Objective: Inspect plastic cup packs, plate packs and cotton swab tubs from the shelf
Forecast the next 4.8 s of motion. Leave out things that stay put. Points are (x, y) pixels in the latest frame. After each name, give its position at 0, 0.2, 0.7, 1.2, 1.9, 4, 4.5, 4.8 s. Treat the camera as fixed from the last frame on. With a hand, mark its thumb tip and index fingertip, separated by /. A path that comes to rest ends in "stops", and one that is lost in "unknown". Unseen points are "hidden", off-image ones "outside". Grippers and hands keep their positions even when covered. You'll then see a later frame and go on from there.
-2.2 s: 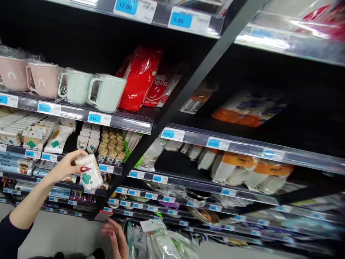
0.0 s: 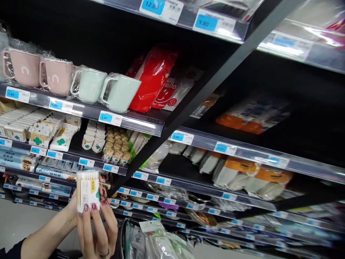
clear cotton swab tub with green clover label: (88, 191) (92, 191) (95, 189) (96, 188) (112, 246) hidden hidden hidden
left hand: (92, 177)/(103, 182) (83, 174)/(103, 179) (85, 181)/(106, 178) unknown
right hand: (84, 209)/(81, 208) (92, 207)/(102, 200) (102, 198)/(98, 191) (98, 194)/(82, 197) (108, 248)/(111, 233) unknown

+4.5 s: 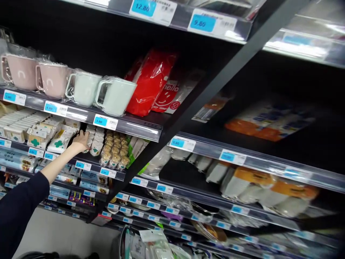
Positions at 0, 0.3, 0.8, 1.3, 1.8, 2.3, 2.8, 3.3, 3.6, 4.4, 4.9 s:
clear cotton swab tub with green clover label: (85, 145) (83, 145) (88, 200) (83, 202) (77, 206) (82, 201) (79, 204) (88, 205) (89, 199) (85, 200) (84, 204)
left hand: (91, 145)/(89, 135) (85, 148)/(86, 140) (78, 217)/(88, 195) (72, 191)/(86, 179) (76, 188)/(85, 184) (73, 186)/(83, 176) (71, 186)/(85, 179) (68, 191)/(86, 179) (73, 188)/(87, 177) (78, 186)/(86, 171) (78, 186)/(89, 172)

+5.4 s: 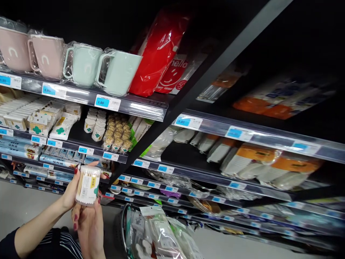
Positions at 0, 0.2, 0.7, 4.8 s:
left hand: (80, 166)/(96, 158) (81, 166)/(96, 158) (76, 165)/(91, 158) (106, 149)/(102, 141)
right hand: (97, 195)/(78, 191) (97, 195)/(78, 193) (80, 195)/(88, 205) unknown

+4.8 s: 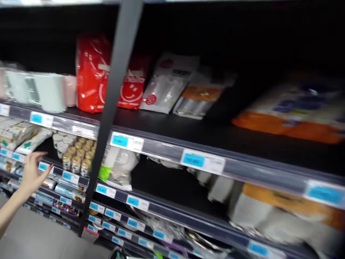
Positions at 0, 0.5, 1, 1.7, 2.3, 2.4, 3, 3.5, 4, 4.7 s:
clear cotton swab tub with green clover label: (63, 150) (63, 148) (42, 191) (61, 220) (72, 211) (71, 212) (66, 208) (64, 211) (65, 210) (66, 216)
left hand: (49, 164)/(45, 155) (63, 155)/(66, 144) (33, 195)/(38, 178) (51, 212)/(68, 200) (68, 229)/(68, 200) (70, 232)/(70, 203) (57, 227)/(64, 203) (50, 208)/(66, 246) (65, 231)/(56, 208) (63, 227)/(51, 208)

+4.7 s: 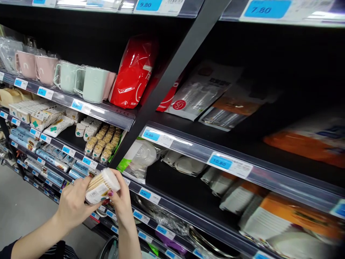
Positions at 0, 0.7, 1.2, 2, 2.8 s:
clear cotton swab tub with green clover label: (102, 187) (109, 199) (111, 195) (110, 199) (105, 202)
left hand: (99, 194)/(92, 178) (90, 198)/(99, 189) (99, 201)/(101, 182) (99, 211)/(100, 175) (94, 215)/(97, 175)
right hand: (109, 190)/(105, 172) (115, 217)/(114, 179) (117, 211)/(115, 174) (112, 217)/(121, 181) (106, 221)/(117, 186)

